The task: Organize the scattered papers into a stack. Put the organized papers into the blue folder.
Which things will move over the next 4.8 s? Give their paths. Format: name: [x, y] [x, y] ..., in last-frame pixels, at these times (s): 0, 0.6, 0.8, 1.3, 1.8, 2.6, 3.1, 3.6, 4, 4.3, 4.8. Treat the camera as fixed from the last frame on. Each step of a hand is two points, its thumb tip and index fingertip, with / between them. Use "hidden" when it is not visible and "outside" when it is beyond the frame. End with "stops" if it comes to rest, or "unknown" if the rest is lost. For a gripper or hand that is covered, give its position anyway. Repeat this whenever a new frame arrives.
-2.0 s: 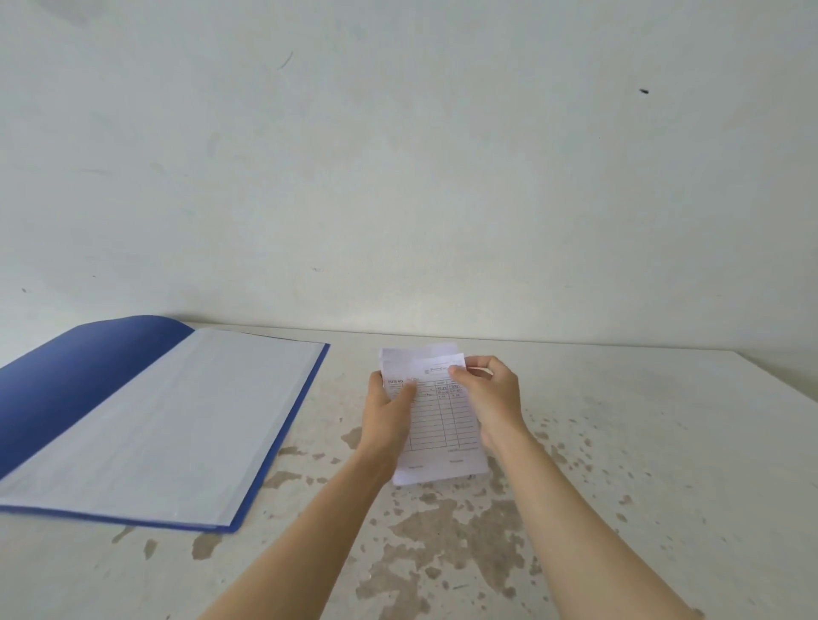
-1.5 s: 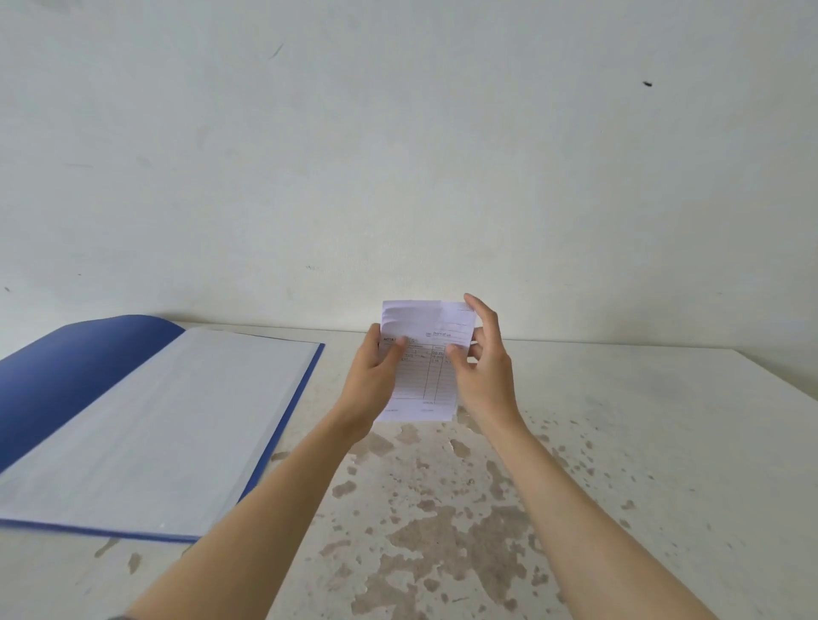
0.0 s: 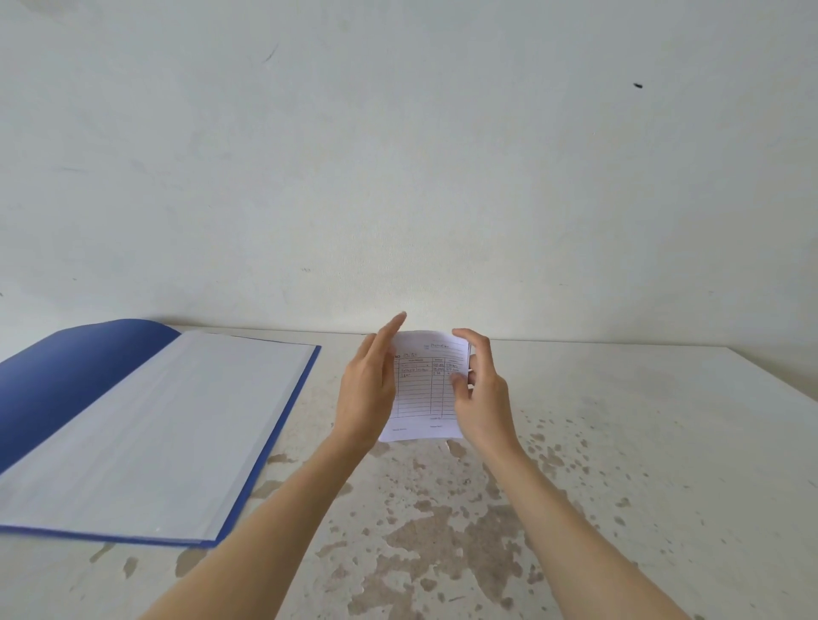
stack of white paper receipts: [424, 386] [432, 387] [431, 387] [428, 384] [390, 373] [363, 466] [443, 490] [453, 496] [477, 472] stops
blue folder with clear sleeves: [121, 422] [121, 422] [121, 422] [121, 422] [121, 422] [121, 422] [121, 422] [121, 422] [121, 422] [97, 428] [104, 432]
left hand: [384, 345]/[401, 312] [389, 348]/[404, 340] [394, 344]/[399, 323] [392, 376]/[401, 395] [351, 358]/[357, 359] [338, 433]/[354, 427] [415, 464]/[413, 457] [418, 438]/[402, 418] [273, 416]/[243, 390] [273, 429]/[253, 395] [269, 449]/[257, 406]
right hand: [457, 369]/[453, 331] [472, 352]/[460, 337] [471, 353]/[461, 338] [460, 383]/[455, 366] [432, 370]/[430, 352] [393, 406]/[383, 403] [463, 439]/[447, 436] [470, 437]/[461, 434] [351, 402]/[347, 392] [279, 364]/[287, 359] [264, 361]/[297, 347]

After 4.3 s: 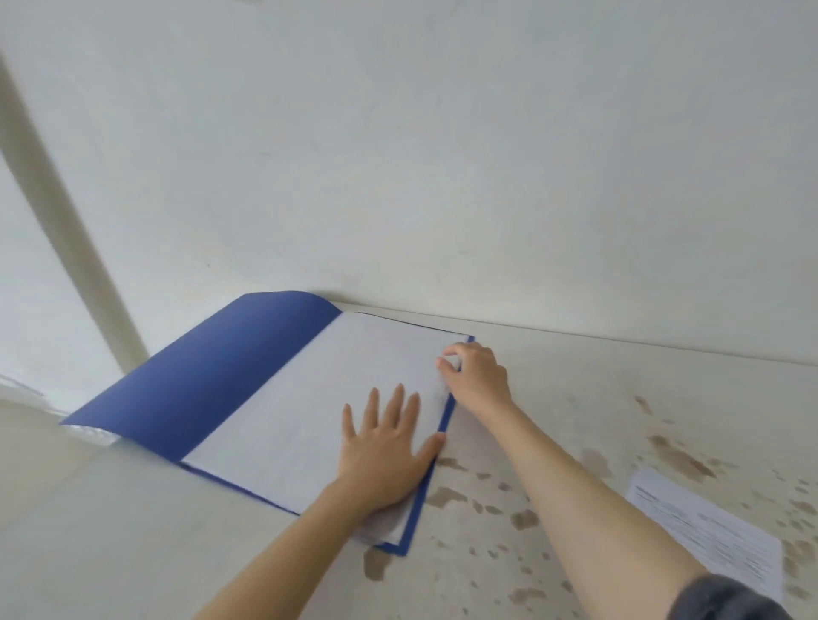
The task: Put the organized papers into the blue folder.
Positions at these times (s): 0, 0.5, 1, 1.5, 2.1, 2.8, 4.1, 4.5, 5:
stack of white paper receipts: [709, 537] [709, 537] [709, 537] [709, 537] [709, 537] [661, 547] [680, 548] [769, 544] [636, 450]
blue folder with clear sleeves: [281, 396] [285, 400] [308, 414] [303, 439] [355, 501] stops
left hand: [440, 429]/[415, 385] [438, 450]/[420, 398] [359, 414]/[346, 386] [256, 439]/[221, 414] [317, 476]/[307, 432] [647, 501]/[616, 458] [691, 487]/[682, 455] [758, 486]/[748, 484] [546, 498]/[509, 439]
right hand: [440, 356]/[444, 349] [419, 349]/[449, 335] [431, 393]/[474, 373] [448, 374]/[478, 374] [551, 486]/[622, 511] [677, 516]/[680, 483] [731, 495]/[703, 482] outside [738, 482]/[723, 467]

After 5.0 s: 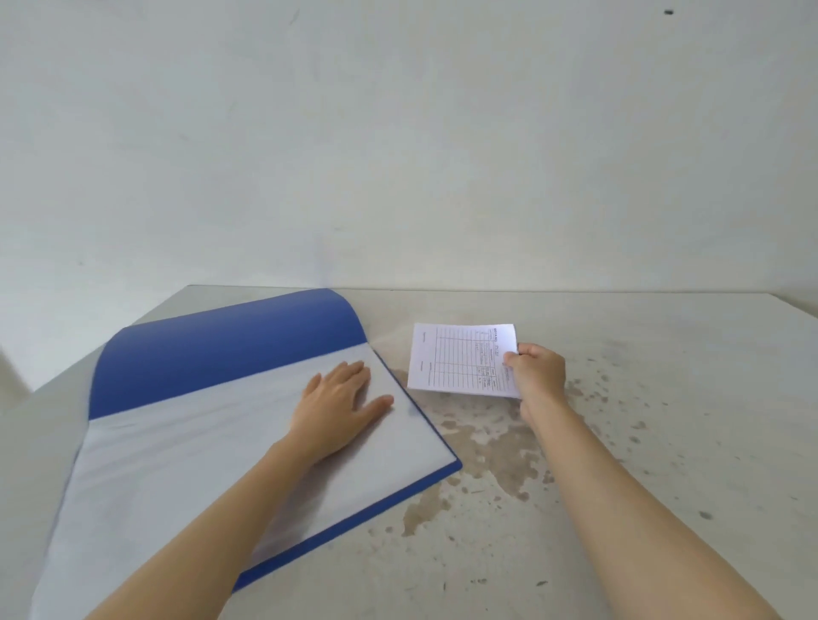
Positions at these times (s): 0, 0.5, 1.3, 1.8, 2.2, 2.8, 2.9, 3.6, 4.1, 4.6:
stack of white paper receipts: [464, 359] [462, 353] [446, 352] [428, 369] [425, 389] [387, 403] [387, 404] [372, 415] [366, 417] [340, 429]
left hand: [389, 394]/[369, 363] [377, 375]/[374, 378] [376, 371]/[371, 374] [375, 371]/[371, 375] [386, 369]/[383, 372] [386, 425]/[365, 373] [386, 429]/[366, 374] [388, 432]/[367, 374] [389, 432]/[367, 374] [385, 434]/[358, 376]
right hand: [514, 360]/[504, 352] [509, 358]/[498, 349] [498, 355]/[483, 350] [469, 362]/[467, 359] [458, 374]/[452, 366] [408, 377]/[407, 369] [404, 367]/[405, 365] [399, 383]/[394, 381] [378, 381]/[384, 377] [374, 387]/[377, 396]

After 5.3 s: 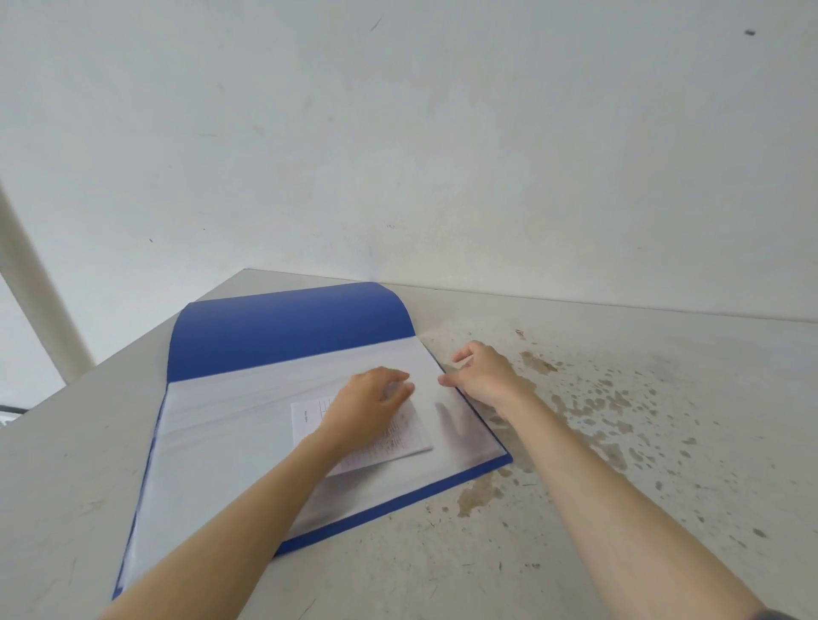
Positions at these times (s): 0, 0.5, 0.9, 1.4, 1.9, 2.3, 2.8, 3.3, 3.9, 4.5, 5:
stack of white paper receipts: [364, 435] [364, 435] [364, 435] [412, 418] [449, 371] [461, 353] [478, 309] [490, 288] [526, 255] [501, 319] [500, 335]
blue folder with clear sleeves: [304, 398] [304, 397] [312, 391] [346, 361] [365, 325] [373, 325] [394, 309] [359, 278] [367, 235] [386, 225] [405, 239]
left hand: [411, 379]/[407, 367] [230, 340]/[185, 322] [225, 330]/[202, 311] [240, 291]/[227, 276] [246, 296]/[231, 287] [273, 306]/[261, 298] [321, 316]/[263, 294] [503, 163]/[499, 108] [503, 93]/[499, 80] [512, 133]/[497, 56] [514, 260]/[495, 196]
right hand: [439, 378]/[449, 364] [393, 329]/[417, 323] [388, 334]/[404, 323] [433, 299]/[459, 283] [526, 318]/[544, 321] [513, 335]/[520, 319] [532, 290]/[540, 280] [543, 253]/[558, 231] [586, 173]/[579, 195] [552, 228]/[559, 216] [549, 251]/[586, 228]

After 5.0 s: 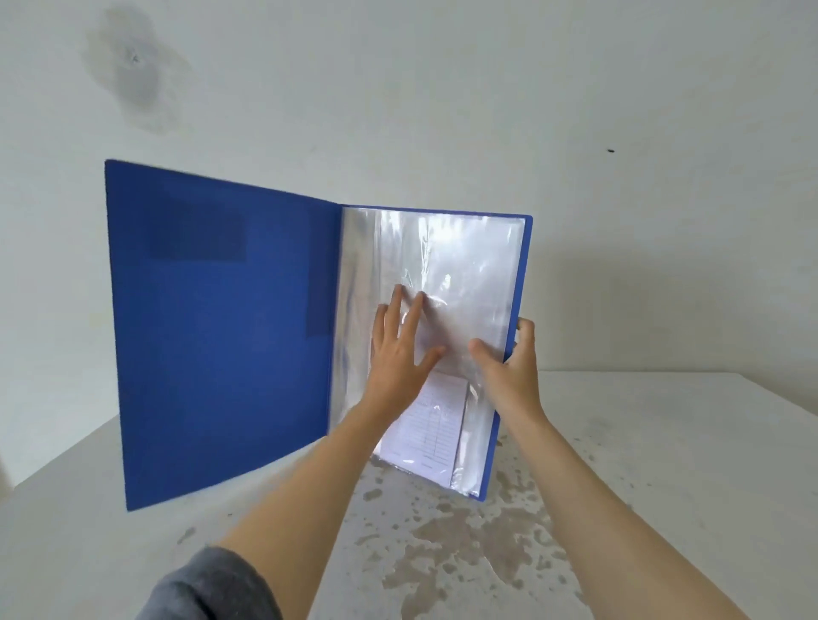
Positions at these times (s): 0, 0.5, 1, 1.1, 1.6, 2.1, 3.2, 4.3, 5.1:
stack of white paper receipts: [424, 426] [428, 441] [421, 495] stops
blue folder with clear sleeves: [335, 339] [338, 361] [327, 433] [325, 443] [322, 458] stops
left hand: [441, 346]/[418, 291] [419, 365]/[385, 319] [401, 429]/[361, 393] [396, 435]/[355, 401] [399, 455]/[357, 420] [377, 447]/[380, 444] [393, 464]/[409, 455] [274, 502]/[256, 455] [175, 462]/[134, 462]
right hand: [468, 338]/[500, 315] [476, 386]/[480, 365] [467, 442]/[465, 414] [465, 443]/[468, 419] [456, 436]/[474, 429] [466, 442]/[465, 431] [452, 448]/[453, 449] [363, 465]/[378, 440] [305, 492]/[318, 456]

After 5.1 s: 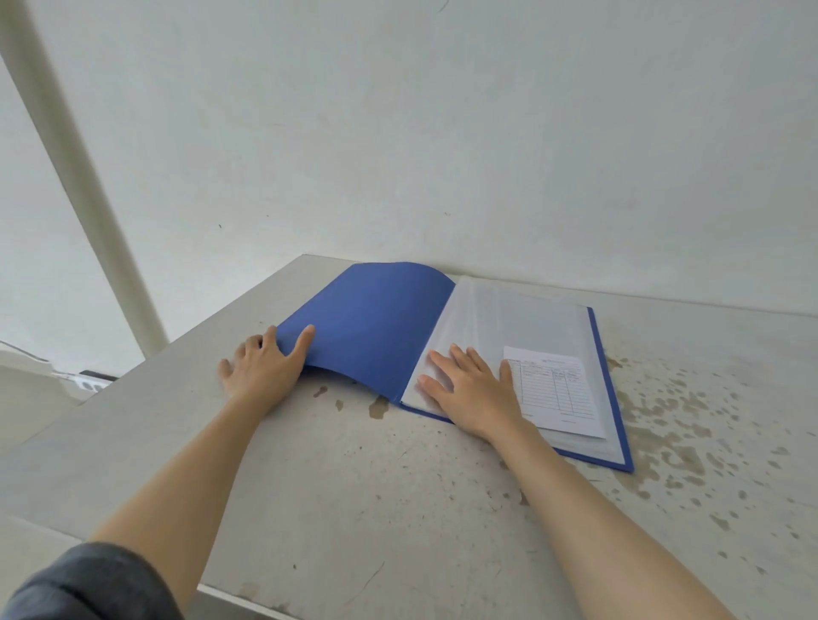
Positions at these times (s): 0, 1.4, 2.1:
blue folder with clear sleeves: [432, 348] [521, 361] [513, 335]
left hand: [309, 330]/[273, 327] [601, 464]/[596, 416] [557, 378]/[549, 358]
right hand: [422, 375]/[430, 347] [623, 374]/[612, 379] [580, 346]/[585, 338]

